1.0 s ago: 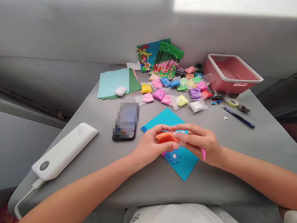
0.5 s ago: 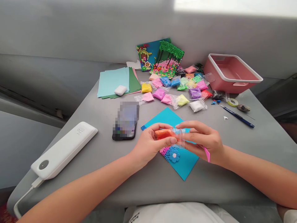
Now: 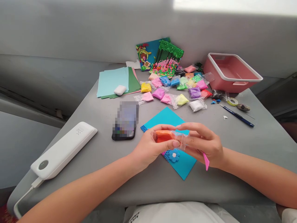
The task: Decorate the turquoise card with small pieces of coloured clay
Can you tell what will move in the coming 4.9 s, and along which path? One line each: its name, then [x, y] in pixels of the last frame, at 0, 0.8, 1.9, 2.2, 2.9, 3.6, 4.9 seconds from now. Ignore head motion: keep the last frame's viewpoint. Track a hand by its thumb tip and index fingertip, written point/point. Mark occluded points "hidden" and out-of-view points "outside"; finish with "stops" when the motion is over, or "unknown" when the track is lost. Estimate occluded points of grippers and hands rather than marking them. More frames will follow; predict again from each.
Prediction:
clear bag of orange clay: [167, 136] [164, 129] [166, 130] [169, 134] [177, 136] [179, 145] [190, 124]
pink plastic sculpting tool: [206, 159] [221, 132] [218, 130] [212, 128] [212, 138] [211, 138] [228, 118]
left hand: [184, 145]/[175, 131] [168, 121]/[165, 119] [170, 126]/[164, 121] [173, 130]/[163, 127] [178, 138]/[172, 130] [178, 136]/[171, 140] [169, 128]/[165, 116]
right hand: [180, 142]/[172, 141] [191, 129]/[194, 124] [190, 130]/[194, 132] [192, 123]/[186, 121] [187, 132]/[188, 137] [187, 138]/[188, 145] [199, 113]/[201, 116]

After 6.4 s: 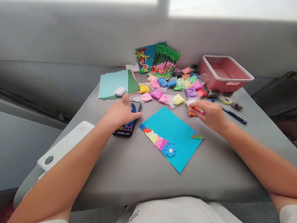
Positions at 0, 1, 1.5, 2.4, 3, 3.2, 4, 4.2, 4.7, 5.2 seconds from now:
pink plastic sculpting tool: [198, 110] [201, 145] [199, 146] [194, 154] [199, 143] [197, 144] [191, 135] [193, 140] [188, 135] [183, 138]
black smartphone: [128, 119] [150, 102] [150, 102] [150, 102] [150, 102] [156, 100] [125, 130] [123, 120] stops
small lump of orange clay: hidden hidden [176, 126] [173, 128] [182, 131] [181, 130] [178, 127] [177, 131] [175, 133] [174, 135]
left hand: [140, 112]/[127, 98] [183, 131]/[184, 129] [175, 126]/[171, 117] [176, 130]/[172, 125] [168, 113]/[161, 98] [159, 108]/[154, 87] [148, 110]/[137, 98] [180, 132]/[173, 125] [172, 124]/[168, 132] [170, 132]/[172, 131]
right hand: [190, 109]/[189, 108] [180, 135]/[176, 133] [180, 132]/[170, 132] [175, 145]/[174, 142] [181, 135]/[178, 135] [183, 132]/[176, 128] [177, 130]/[178, 128] [177, 134]/[177, 133] [176, 140]/[175, 131] [175, 143]/[177, 131]

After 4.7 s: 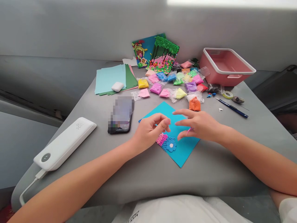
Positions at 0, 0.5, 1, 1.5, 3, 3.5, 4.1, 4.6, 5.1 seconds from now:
pink plastic sculpting tool: [189, 130] [183, 133] [198, 143] [194, 153] [199, 154] [197, 153] [197, 154] [198, 145] [199, 148]
small lump of orange clay: [176, 128] [174, 129] [173, 131] hidden [174, 139] [173, 139] [171, 138] [171, 134] hidden
left hand: [172, 118]/[169, 126] [171, 127]/[173, 125] [176, 132]/[174, 132] [176, 139]/[172, 128] [178, 140]/[172, 130] [178, 142]/[169, 128] [180, 146]/[170, 130] [174, 134]/[175, 130] [172, 132]/[163, 132]
right hand: [176, 135]/[176, 126] [176, 138]/[178, 126] [177, 134]/[177, 133] [178, 138]/[173, 140] [174, 147]/[176, 144] [178, 138]/[174, 140] [178, 141]/[173, 144] [183, 132]/[178, 134] [180, 137]/[179, 141]

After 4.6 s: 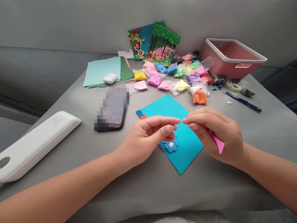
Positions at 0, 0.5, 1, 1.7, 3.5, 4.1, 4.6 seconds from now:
pink plastic sculpting tool: [217, 141] [217, 145] [213, 147] [205, 141] [205, 140] [200, 152] [193, 158]
turquoise card with clay decorations: [175, 128] [175, 128] [175, 128] [177, 122] stops
left hand: [180, 127]/[180, 123] [176, 125]/[163, 126] [164, 128]/[150, 141] [164, 127]/[167, 130] unknown
right hand: [192, 124]/[185, 126] [188, 131]/[187, 137] [180, 137]/[181, 138] [180, 133]/[179, 134] [184, 127]/[183, 129] [179, 139]/[175, 140] [173, 147]/[174, 146]

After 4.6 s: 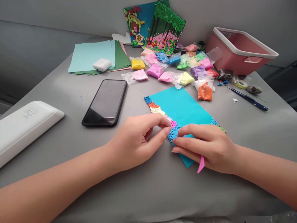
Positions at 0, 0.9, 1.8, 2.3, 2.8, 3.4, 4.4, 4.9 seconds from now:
pink plastic sculpting tool: [201, 163] [193, 165] [213, 144] [210, 145] [211, 149] [213, 155] [216, 153] [215, 152]
left hand: [166, 128]/[168, 132] [164, 131]/[169, 134] [157, 135]/[174, 133] [157, 135]/[173, 134] [153, 129]/[176, 132] [177, 147]/[179, 127] [180, 148]/[178, 132] [180, 139]/[188, 135]
right hand: [177, 149]/[178, 147] [173, 158]/[174, 137] [193, 139]/[195, 151] [187, 141]/[190, 151] unknown

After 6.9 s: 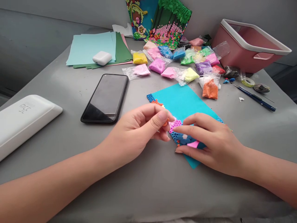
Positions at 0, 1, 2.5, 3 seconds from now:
pink plastic sculpting tool: [194, 144] [228, 139] [215, 144] [227, 160]
small lump of orange clay: [166, 123] hidden hidden [175, 134]
left hand: [174, 109]/[174, 124] [173, 126]/[175, 126] [171, 128]/[175, 129] [181, 138]/[180, 127]
right hand: [179, 145]/[175, 132] [237, 120]/[202, 138] [204, 143]/[196, 152] [186, 141]/[179, 138]

